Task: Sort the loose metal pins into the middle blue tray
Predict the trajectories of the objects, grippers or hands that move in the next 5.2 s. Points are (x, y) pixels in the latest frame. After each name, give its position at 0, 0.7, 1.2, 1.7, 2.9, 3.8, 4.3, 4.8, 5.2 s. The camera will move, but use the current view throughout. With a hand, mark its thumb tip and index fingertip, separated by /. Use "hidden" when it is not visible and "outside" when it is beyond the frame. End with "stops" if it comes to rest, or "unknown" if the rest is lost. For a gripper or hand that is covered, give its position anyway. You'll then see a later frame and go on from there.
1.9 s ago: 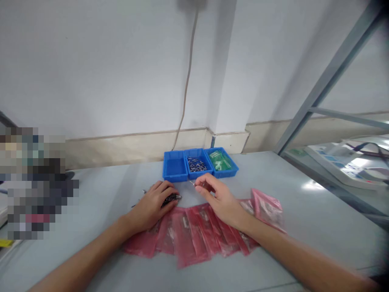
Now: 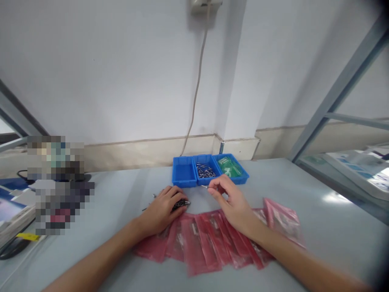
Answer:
right hand: (211, 187)/(210, 192) (213, 182)/(209, 188) (206, 189)/(205, 192) (208, 189)/(205, 193) (208, 191)/(206, 192) (206, 193)/(206, 195) (206, 193)/(207, 196) (206, 193)/(205, 195) (208, 186)/(205, 191)

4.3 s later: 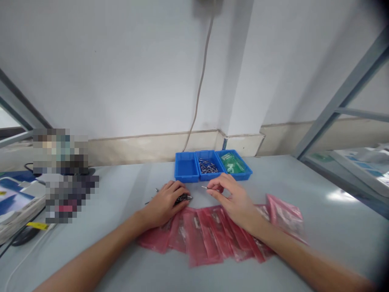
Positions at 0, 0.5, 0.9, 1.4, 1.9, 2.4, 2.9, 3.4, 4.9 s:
small metal pin: (205, 187) (204, 188) (208, 179) (205, 185) (209, 179) (207, 181) (206, 186) (206, 187) hidden
right hand: (209, 188)/(209, 191) (209, 188)/(208, 190) (211, 181)/(208, 186) (211, 186)/(208, 188) (211, 181)/(207, 186) (210, 183)/(208, 187) (209, 187)/(207, 190) (209, 187)/(207, 190) (199, 210)/(188, 203)

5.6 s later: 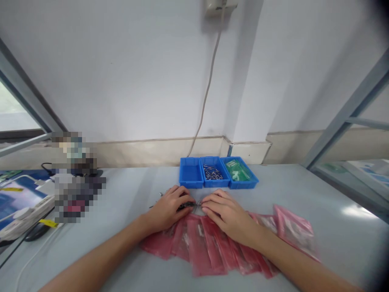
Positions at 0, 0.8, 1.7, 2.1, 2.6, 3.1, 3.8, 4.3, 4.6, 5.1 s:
small metal pin: (199, 204) (198, 203) (201, 203) (202, 203) (202, 203) (205, 203) (206, 195) (214, 191) (210, 193) (213, 190)
right hand: (204, 208)/(198, 212) (204, 210)/(196, 204) (210, 203)/(203, 204) (210, 202)/(203, 204) (210, 202)/(203, 204) (211, 201)/(207, 207) (215, 197)/(206, 198) (215, 192)/(214, 193) (212, 192)/(211, 193) (215, 189)/(212, 192)

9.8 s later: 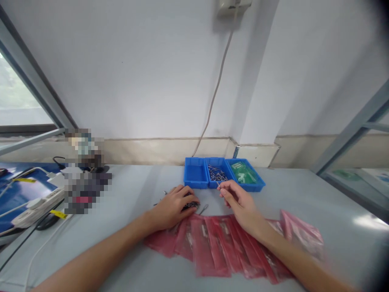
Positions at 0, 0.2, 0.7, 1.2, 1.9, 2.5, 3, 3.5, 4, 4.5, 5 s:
small metal pin: (204, 209) (204, 209) (204, 209) (204, 209) (205, 211) (212, 196) (215, 195) (214, 195) (222, 188) (221, 191) (215, 192)
right hand: (222, 188)/(219, 191) (219, 191)/(222, 193) (219, 189)/(216, 197) (222, 188)/(225, 195) (210, 210)/(202, 211) (219, 197)/(210, 198) (220, 195)/(209, 193) (217, 193)/(211, 197) (220, 189)/(221, 199) (223, 188)/(214, 187) (220, 193)/(220, 198)

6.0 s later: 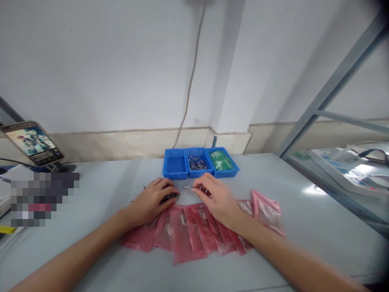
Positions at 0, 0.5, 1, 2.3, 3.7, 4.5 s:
small metal pin: hidden hidden (181, 193) (188, 186) (196, 180) (191, 181)
right hand: (194, 188)/(194, 191) (205, 167)/(200, 162) (185, 205)/(177, 198) (196, 185)/(193, 191) (198, 180)/(197, 182) (195, 182)/(196, 183)

